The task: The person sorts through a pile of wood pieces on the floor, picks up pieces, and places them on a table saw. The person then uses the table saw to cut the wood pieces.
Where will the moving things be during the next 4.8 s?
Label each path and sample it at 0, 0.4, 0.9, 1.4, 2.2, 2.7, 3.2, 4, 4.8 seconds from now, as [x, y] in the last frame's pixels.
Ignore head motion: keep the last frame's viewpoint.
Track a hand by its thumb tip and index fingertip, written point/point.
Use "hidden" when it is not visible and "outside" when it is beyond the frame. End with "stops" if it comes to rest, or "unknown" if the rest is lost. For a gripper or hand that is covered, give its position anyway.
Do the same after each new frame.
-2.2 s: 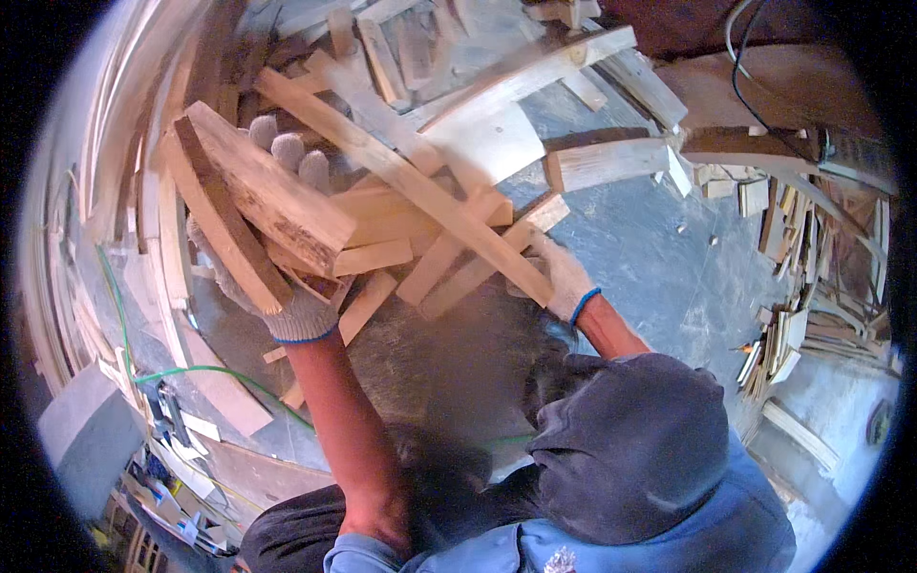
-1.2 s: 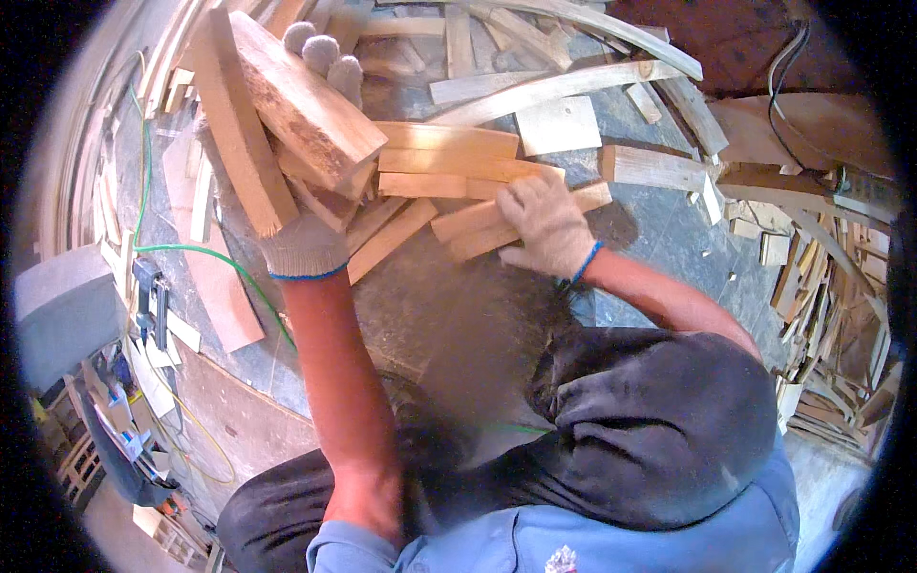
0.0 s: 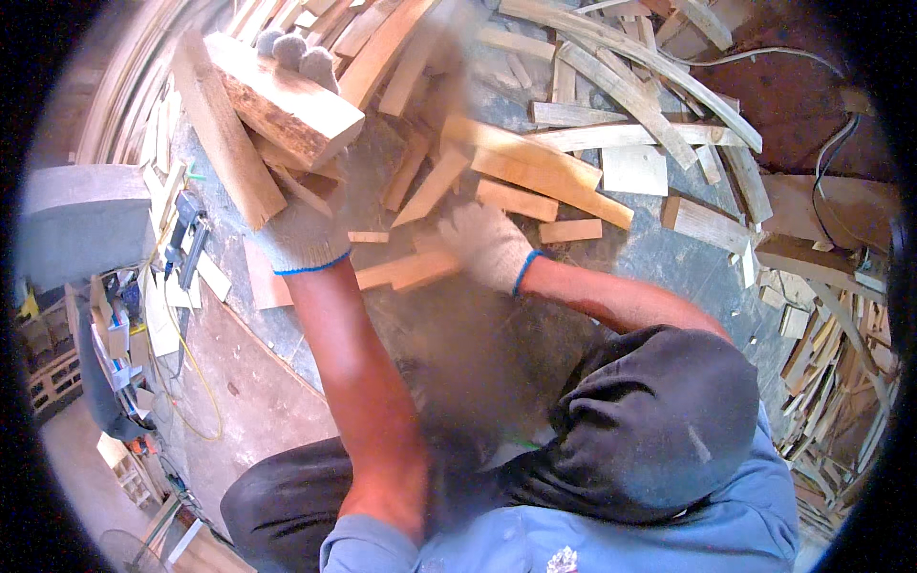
bundle of short wood blocks: [268, 126] [297, 115] [339, 104] [491, 111] [535, 143] [556, 139] [558, 147] [555, 155] [590, 146]
pair of narrow wood strips: [408, 268] [427, 286] [549, 51] [556, 52] stops
orange-brown wood stick: hidden hidden hidden [664, 74] [664, 74] [664, 74] [664, 74] [664, 74] [687, 88]
left hand: [192, 120]/[238, 54] [230, 93]/[257, 40] [246, 110]/[323, 24] [437, 92]/[492, 74] [509, 125]/[527, 123] [537, 134]/[561, 129] [563, 143]/[568, 133] [543, 129]/[568, 131] [605, 133]/[607, 129]
right hand: [462, 245]/[461, 236] [480, 272]/[474, 261] [609, 90]/[618, 76] [598, 93]/[611, 76] [578, 133]/[585, 131] [585, 135]/[586, 117] [586, 152]/[576, 133] [572, 157]/[577, 140] [645, 142]/[650, 141]

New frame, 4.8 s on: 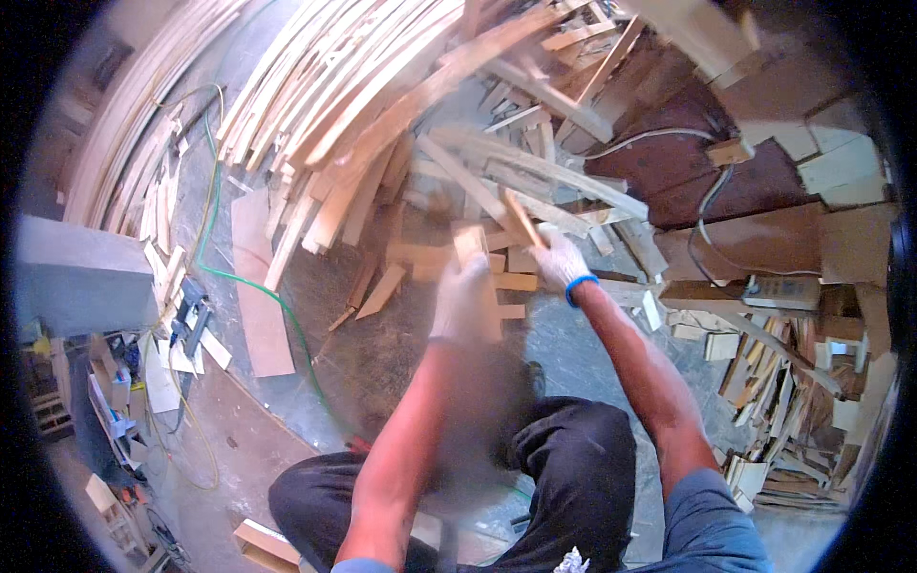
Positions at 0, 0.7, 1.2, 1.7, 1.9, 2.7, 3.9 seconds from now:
bundle of short wood blocks: [474, 265] hidden hidden hidden hidden hidden [872, 153]

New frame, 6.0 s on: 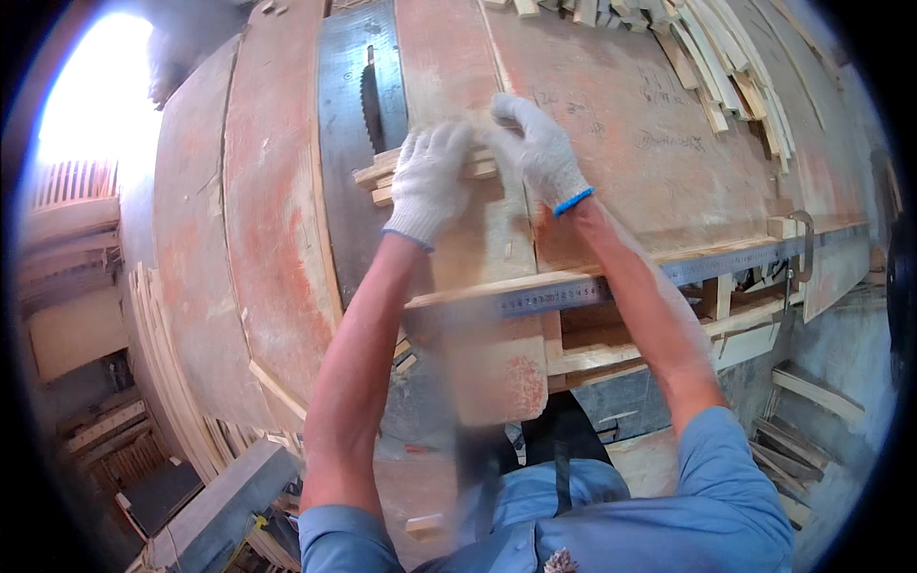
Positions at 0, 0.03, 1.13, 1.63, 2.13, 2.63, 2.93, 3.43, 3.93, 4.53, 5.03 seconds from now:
bundle of short wood blocks: [427, 172] [427, 171] [422, 169] [426, 163] [423, 165] [417, 161] [407, 162] [414, 145] [420, 128] [556, 81] [676, 72]
left hand: [462, 174]/[468, 128] [462, 173]/[469, 129] [463, 269]/[447, 233] [502, 369]/[497, 351] [500, 360]/[495, 346] [434, 392]/[430, 376] [434, 186]/[467, 190] [427, 150]/[446, 163] [438, 136]/[450, 146] [450, 216]/[457, 217] [321, 381]/[319, 371]
right hand: [488, 131]/[497, 105] [482, 141]/[489, 107] [476, 172]/[474, 134] [481, 142]/[475, 127] [475, 159]/[471, 132] [471, 168]/[471, 126] [468, 162]/[467, 126] [470, 146]/[468, 119] [469, 123]/[468, 106] [549, 115]/[571, 114] [654, 107]/[685, 116]

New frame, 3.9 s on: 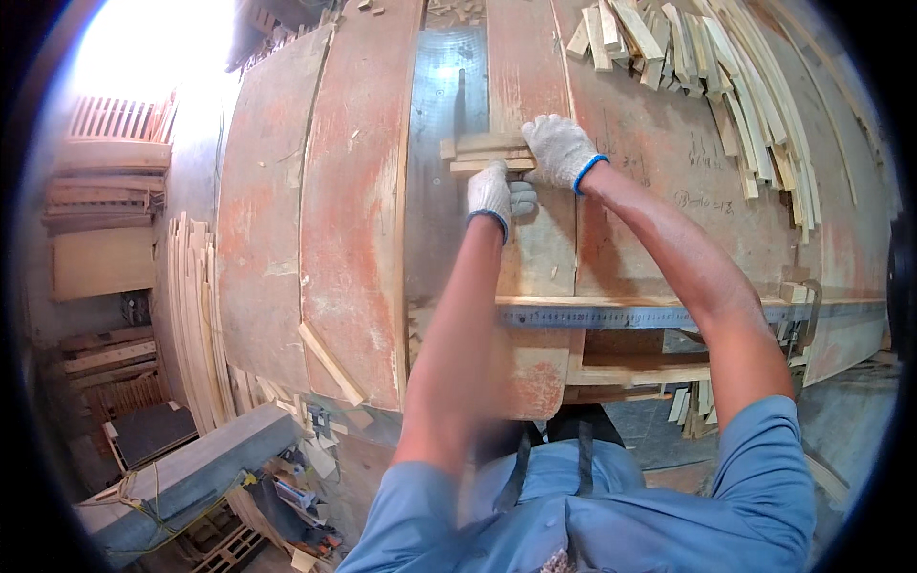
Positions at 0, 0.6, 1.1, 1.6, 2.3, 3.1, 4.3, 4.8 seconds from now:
bundle of short wood blocks: [493, 153] [613, 137] [717, 137] [713, 115] [716, 106] [716, 106] hidden hidden
orange-brown wood stick: [331, 362] [331, 362] [331, 362] [331, 362] [331, 362] [331, 362] [524, 342] [470, 390]
left hand: [505, 161]/[514, 172] [509, 235]/[513, 236] [361, 357]/[360, 348] [445, 357]/[443, 345] [659, 229]/[667, 193] [659, 239]/[662, 204] [483, 446]/[475, 431] [384, 501]/[383, 487]
right hand: [534, 155]/[535, 140] [603, 163]/[621, 162] [694, 164]/[721, 175] [680, 134]/[710, 137] [819, 233]/[813, 235] [778, 164]/[788, 179] [497, 400]/[497, 393] [400, 398]/[408, 395]

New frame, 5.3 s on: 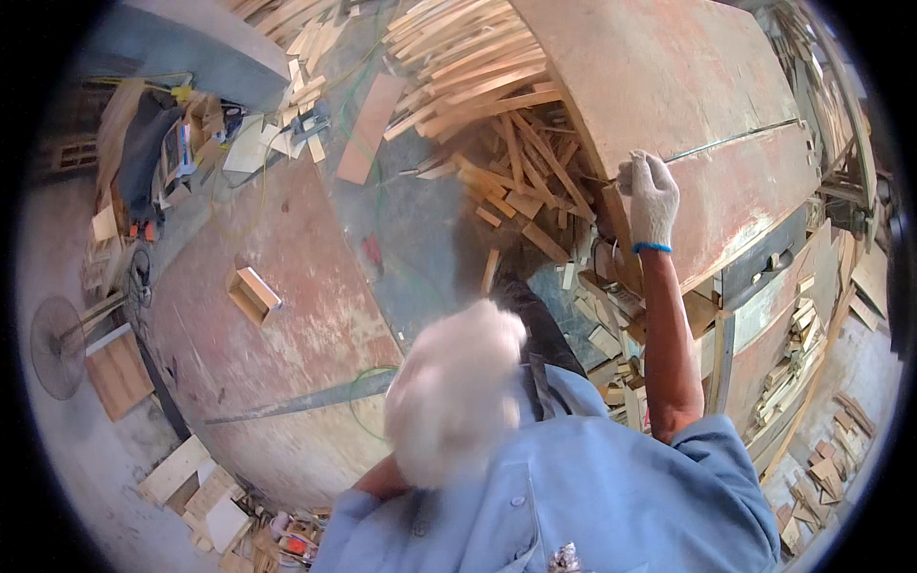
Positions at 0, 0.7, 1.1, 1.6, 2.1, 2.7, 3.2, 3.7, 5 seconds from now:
left hand: [515, 382]/[516, 354] [154, 229]/[138, 174] [145, 95]/[152, 44] [351, 162]/[352, 168] [328, 158]/[323, 174] [292, 71]/[290, 89] [333, 43]/[334, 48] outside [440, 13]/[443, 21]
right hand: [636, 156]/[628, 157] [641, 139]/[644, 144] [649, 146]/[652, 157] [651, 170]/[650, 178] [616, 126]/[623, 134] [586, 77]/[603, 90] [488, 3]/outside [421, 36]/[433, 49] [443, 46]/[447, 52]

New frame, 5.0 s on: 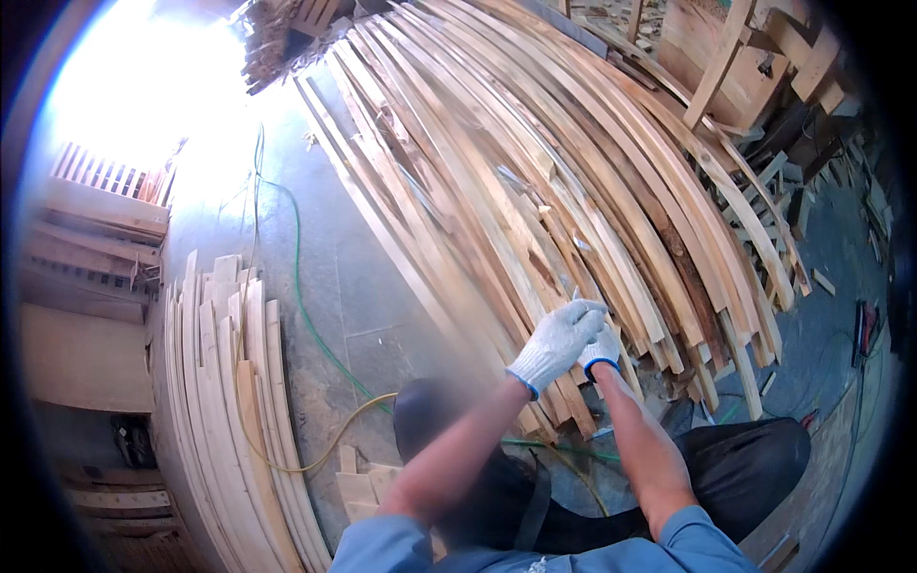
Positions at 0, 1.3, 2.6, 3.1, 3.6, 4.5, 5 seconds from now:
long pale wood plank: [477, 208] [499, 217] [500, 221] [494, 223] [485, 203] [462, 203] [463, 190]
left hand: [597, 314]/[602, 311] [540, 273]/[553, 279] [537, 293]/[542, 289] [526, 297]/[537, 296] [539, 289]/[547, 290] [509, 360]/[507, 337] [515, 373]/[513, 354]
right hand: [572, 330]/[579, 326] [585, 329]/[596, 329] [622, 325]/[634, 317] [648, 309]/[662, 307] [630, 317]/[647, 321] [529, 183]/[540, 164] [531, 176]/[543, 164]

